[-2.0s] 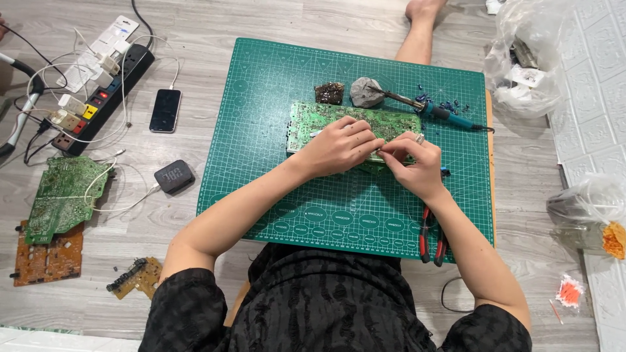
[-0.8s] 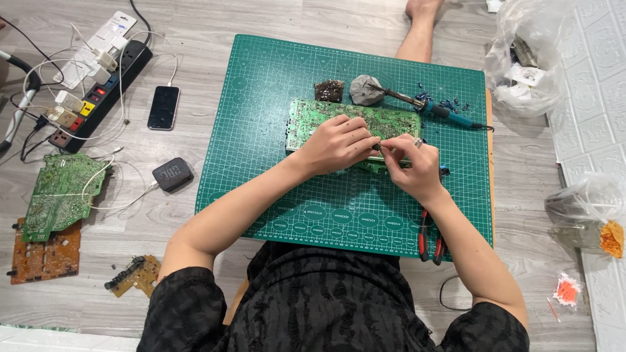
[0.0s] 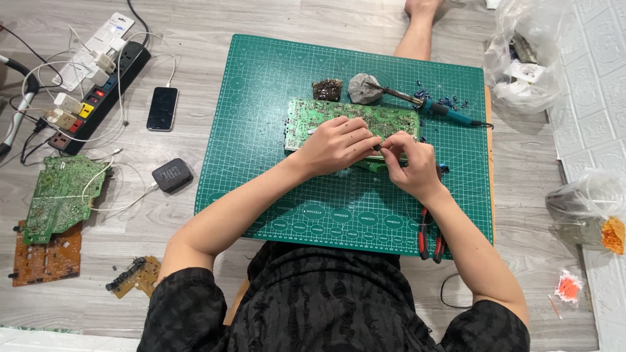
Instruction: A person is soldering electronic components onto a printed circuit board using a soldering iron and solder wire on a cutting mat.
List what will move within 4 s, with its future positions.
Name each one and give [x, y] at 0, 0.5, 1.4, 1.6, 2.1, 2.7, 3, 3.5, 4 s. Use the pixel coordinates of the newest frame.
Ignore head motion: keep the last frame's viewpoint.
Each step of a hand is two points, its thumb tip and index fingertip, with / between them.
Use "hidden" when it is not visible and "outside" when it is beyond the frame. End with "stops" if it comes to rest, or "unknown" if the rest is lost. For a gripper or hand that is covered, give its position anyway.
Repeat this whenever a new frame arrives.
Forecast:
small black electronic component: [378, 148] [379, 148] hidden hidden [376, 148] [376, 153] [368, 172] [353, 207] hidden
left hand: [382, 149]/[376, 140] [382, 147]/[377, 140] [377, 145]/[373, 149] [376, 150]/[372, 153] [373, 151]/[368, 148] [379, 149]/[371, 147] [376, 150]/[374, 147] [368, 146]/[365, 147] [355, 247]/[369, 240]
right hand: [381, 146]/[382, 144] [381, 146]/[381, 144] [385, 150]/[381, 150] [385, 152]/[381, 152] [382, 150]/[380, 148] [380, 152]/[379, 151] [380, 151]/[379, 152] [384, 145]/[384, 144] [391, 138]/[390, 138]

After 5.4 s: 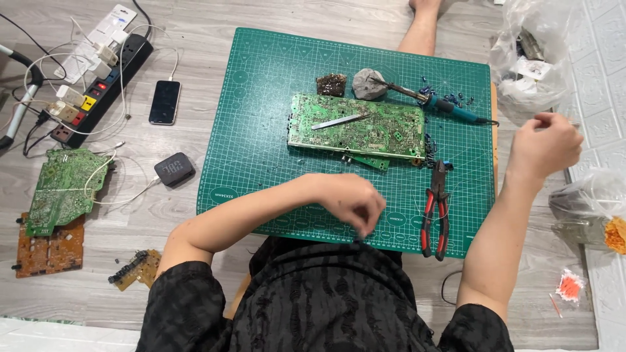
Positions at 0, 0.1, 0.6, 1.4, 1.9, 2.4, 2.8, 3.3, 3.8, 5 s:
small black electronic component: hidden hidden hidden hidden [368, 141] [389, 142] [388, 142] [391, 147] stops
left hand: [362, 236]/[360, 232] [346, 252]/[362, 245] [344, 250]/[359, 251] [370, 257]/[367, 249] [374, 146]/[371, 141] [387, 145]/[389, 136] [387, 145]/[390, 137] [387, 144]/[388, 142] [387, 144]/[390, 142] [388, 148]/[393, 133]
right hand: [540, 126]/[538, 118] [524, 120]/[526, 120] [520, 110]/[523, 112] [519, 106]/[519, 109] [490, 93]/[494, 98] [385, 146]/[390, 131] [389, 141]/[391, 137] [389, 143]/[392, 138] stops

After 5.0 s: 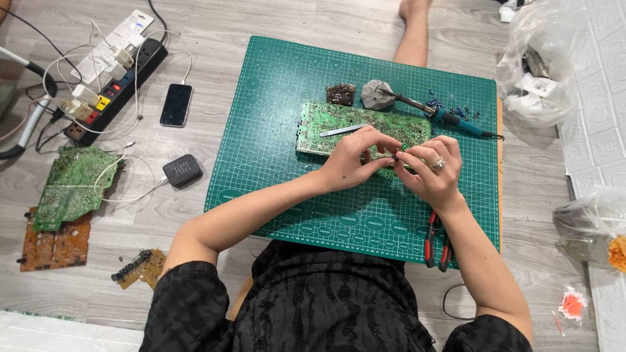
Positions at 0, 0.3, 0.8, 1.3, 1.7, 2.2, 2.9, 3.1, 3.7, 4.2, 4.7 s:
left hand: [393, 159]/[399, 144] [395, 164]/[396, 144] [390, 155]/[403, 142] [392, 161]/[401, 137] [393, 163]/[401, 134] stops

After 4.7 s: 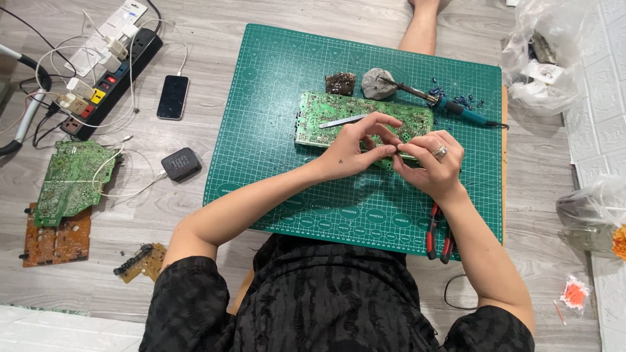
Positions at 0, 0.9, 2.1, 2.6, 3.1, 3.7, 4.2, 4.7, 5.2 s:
left hand: [394, 147]/[400, 124] [394, 156]/[399, 121] [393, 152]/[398, 125] [395, 157]/[397, 126] [395, 156]/[395, 119] [394, 156]/[395, 121] [396, 157]/[398, 125] stops

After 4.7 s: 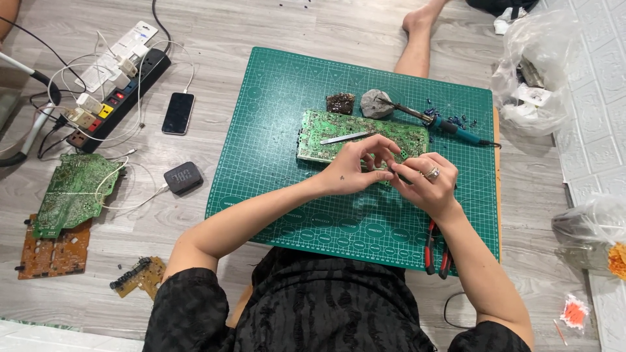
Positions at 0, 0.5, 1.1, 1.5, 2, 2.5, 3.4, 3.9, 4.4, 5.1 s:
left hand: [393, 175]/[398, 150] [392, 175]/[400, 141] [395, 176]/[404, 147] [394, 176]/[403, 145] [393, 176]/[405, 142] [394, 176]/[404, 141] [391, 176]/[404, 137] stops

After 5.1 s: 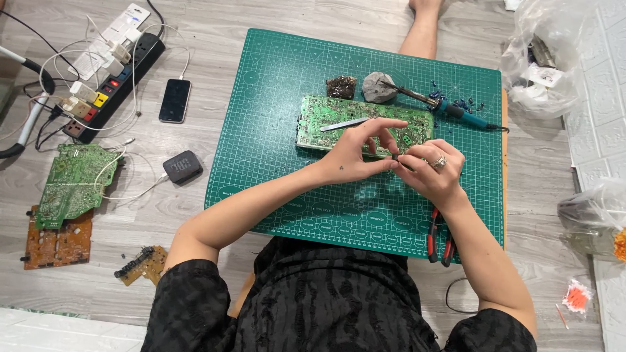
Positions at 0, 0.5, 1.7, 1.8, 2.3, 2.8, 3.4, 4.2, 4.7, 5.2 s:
left hand: [397, 163]/[405, 121] [398, 165]/[407, 120] [395, 161]/[401, 116] [396, 160]/[400, 118] [394, 153]/[396, 117] [393, 158]/[401, 124] [390, 159]/[399, 133] [389, 167]/[404, 134] [387, 164]/[402, 129] [387, 161]/[401, 128]

